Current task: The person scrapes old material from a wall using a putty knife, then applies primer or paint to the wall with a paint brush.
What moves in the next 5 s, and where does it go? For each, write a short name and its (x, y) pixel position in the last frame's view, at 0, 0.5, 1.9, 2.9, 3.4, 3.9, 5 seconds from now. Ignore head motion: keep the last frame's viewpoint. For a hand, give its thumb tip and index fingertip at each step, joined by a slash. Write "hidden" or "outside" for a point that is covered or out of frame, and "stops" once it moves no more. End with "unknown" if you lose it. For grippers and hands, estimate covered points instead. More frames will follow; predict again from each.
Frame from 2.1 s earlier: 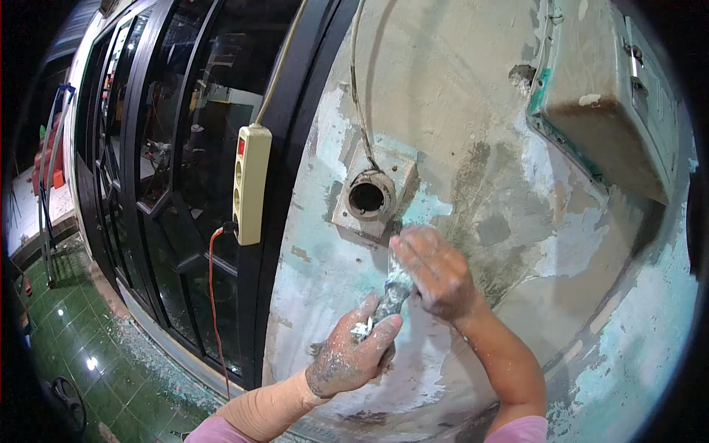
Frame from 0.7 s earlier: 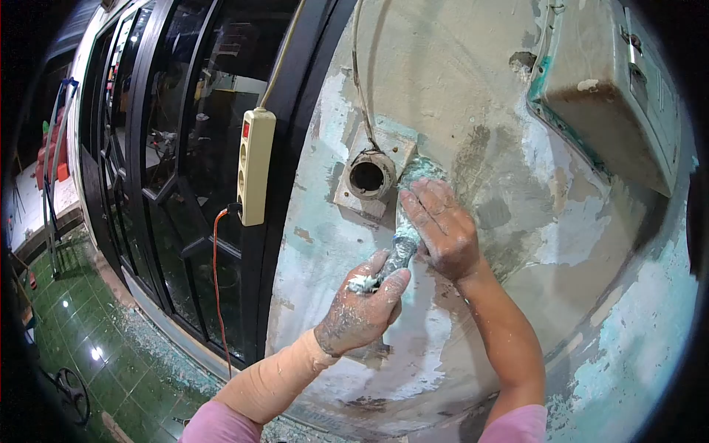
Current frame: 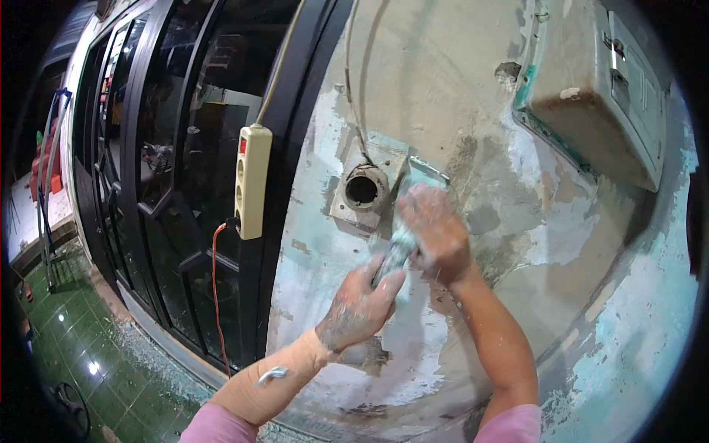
paint-crusted putty knife: (403, 241) (407, 242) (373, 308) (413, 263) (390, 287) (389, 284) (398, 267)
left hand: (402, 274)/(402, 276) (407, 280)/(408, 276) (366, 338)/(360, 339) (404, 295)/(394, 304) (380, 318)/(372, 321) (374, 316)/(377, 319) (394, 297)/(385, 303)
right hand: (415, 230)/(403, 199) (425, 221)/(410, 191) (389, 299)/(379, 278) (427, 251)/(419, 222) (408, 279)/(401, 251) (409, 305)/(421, 274) (392, 271)/(397, 266)

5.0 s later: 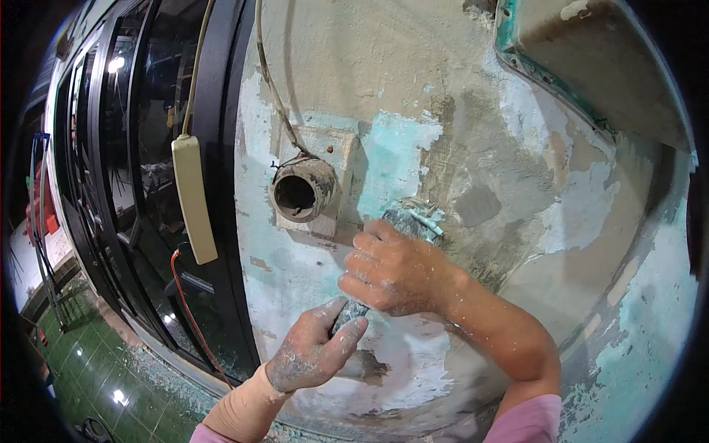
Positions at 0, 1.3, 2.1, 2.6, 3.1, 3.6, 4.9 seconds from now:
paint-crusted putty knife: (368, 284) (369, 306) (369, 315) (343, 322) (359, 318) (359, 339) (384, 343)
left hand: (363, 325)/(356, 330) (358, 344)/(349, 355) (349, 350)/(338, 353) (335, 357)/(324, 367) (353, 350)/(339, 357) (352, 367)/(337, 383) (372, 369)/(356, 370)
right hand: (361, 289)/(366, 281) (358, 311)/(361, 306) (357, 317)/(367, 314) (332, 324)/(338, 320) (354, 317)/(357, 312) (348, 337)/(354, 336) (374, 337)/(374, 335)

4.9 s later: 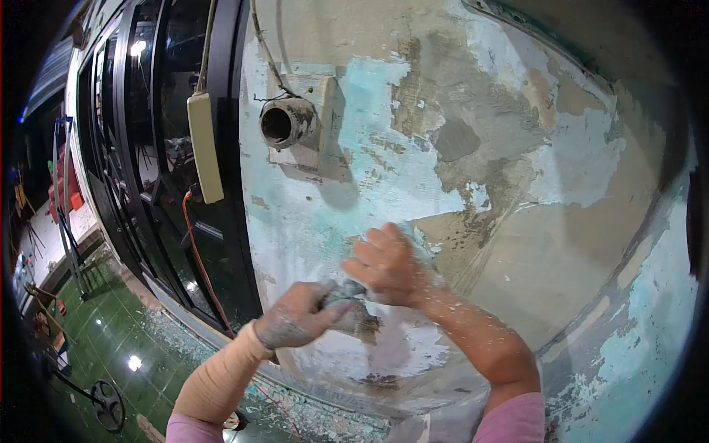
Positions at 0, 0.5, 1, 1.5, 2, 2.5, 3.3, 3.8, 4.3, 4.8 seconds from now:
paint-crusted putty knife: (363, 281) (369, 281) (399, 277) (459, 266) (456, 262) (378, 308) (482, 302) (393, 302) (338, 287) (362, 291)
left hand: (347, 306)/(334, 308) (360, 307)/(346, 309) (378, 302)/(366, 306) (438, 293)/(421, 294) (439, 288)/(420, 286) (364, 330)/(360, 325) (458, 325)/(448, 315) (377, 327)/(362, 326) (303, 288)/(308, 299) (329, 303)/(327, 308)
right hand: (354, 274)/(354, 272) (365, 275)/(366, 271) (387, 273)/(388, 266) (449, 259)/(449, 252) (447, 254)/(448, 248) (371, 303)/(377, 302) (469, 298)/(473, 294) (386, 299)/(386, 293) (336, 281)/(343, 280) (360, 283)/(361, 281)

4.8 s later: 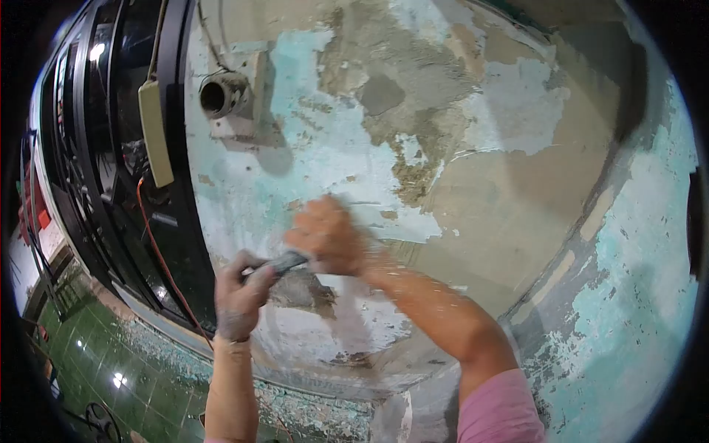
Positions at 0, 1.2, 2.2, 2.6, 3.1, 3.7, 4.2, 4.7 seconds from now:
paint-crusted putty knife: (304, 253) (387, 287) (332, 309) (351, 337) (333, 337) (365, 334) (379, 328) (385, 324)
left hand: (271, 266)/(271, 273) (361, 297)/(355, 296) (306, 322)/(300, 319) (309, 336)/(306, 343) (310, 364)/(311, 359) (359, 354)/(354, 358) (376, 351)/(369, 356) (384, 348)/(383, 357)
right hand: (302, 246)/(302, 244) (384, 282)/(387, 275) (334, 300)/(326, 293) (373, 342)/(372, 320) (357, 326)/(345, 335) (383, 316)/(383, 332) (395, 311)/(392, 322) (398, 306)/(393, 317)

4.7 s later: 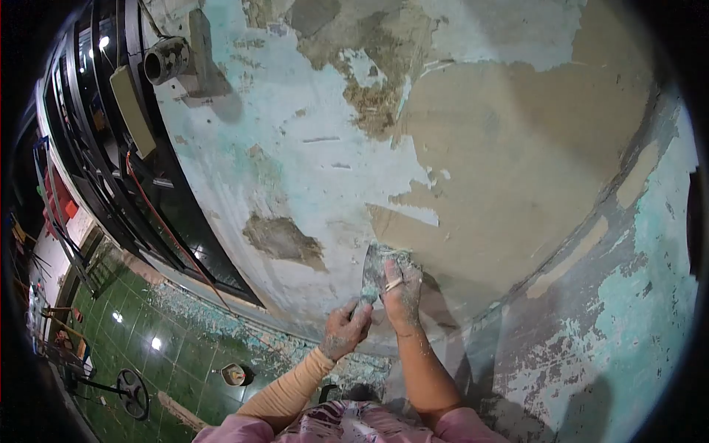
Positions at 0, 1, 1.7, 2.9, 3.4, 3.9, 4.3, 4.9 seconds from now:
paint-crusted putty knife: (373, 282) (370, 275) (359, 270) (370, 299) (375, 297) (380, 292) (384, 297) (389, 296)
left hand: (368, 310)/(369, 320) (364, 298)/(368, 311) (354, 291)/(358, 300) (363, 318)/(364, 325) (367, 319)/(369, 323) (374, 314)/(373, 321) (377, 316)/(375, 324) (383, 318)/(383, 328)
right hand: (389, 262)/(384, 275) (386, 252)/(384, 266) (380, 249)/(373, 257) (384, 285)/(377, 287) (391, 285)/(386, 296) (393, 280)/(387, 291) (403, 281)/(397, 277) (403, 284)/(395, 284)

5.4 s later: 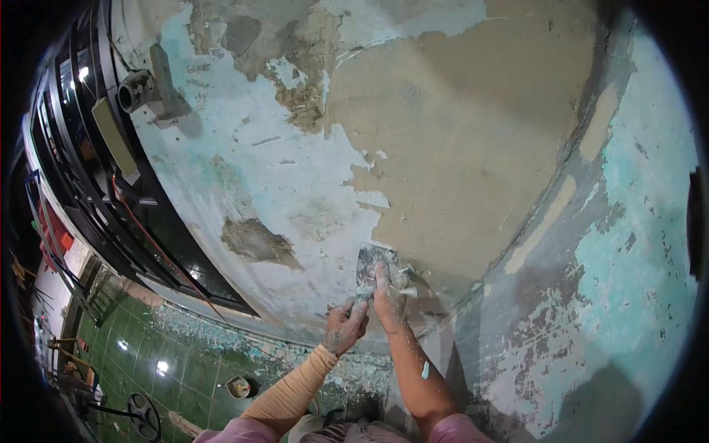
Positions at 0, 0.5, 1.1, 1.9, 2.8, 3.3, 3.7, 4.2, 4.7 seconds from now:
paint-crusted putty knife: (367, 281) (371, 277) (373, 268) (379, 247) (248, 379) (215, 376) (199, 391) (190, 382) (185, 395)
left hand: (364, 306)/(364, 316) (371, 302)/(374, 310) (372, 297)/(376, 303) (380, 279)/(380, 288) (246, 397)/(248, 395) (213, 392)/(217, 388) (196, 405)/(197, 403) (182, 392)/(188, 390) (156, 399)/(160, 401)
right hand: (379, 267)/(374, 270) (385, 256)/(381, 267) (387, 252)/(383, 264) (397, 214)/(395, 232) (349, 407)/(353, 406) (258, 407)/(261, 403) outside (248, 403)/(249, 398) (202, 430)/(206, 429)

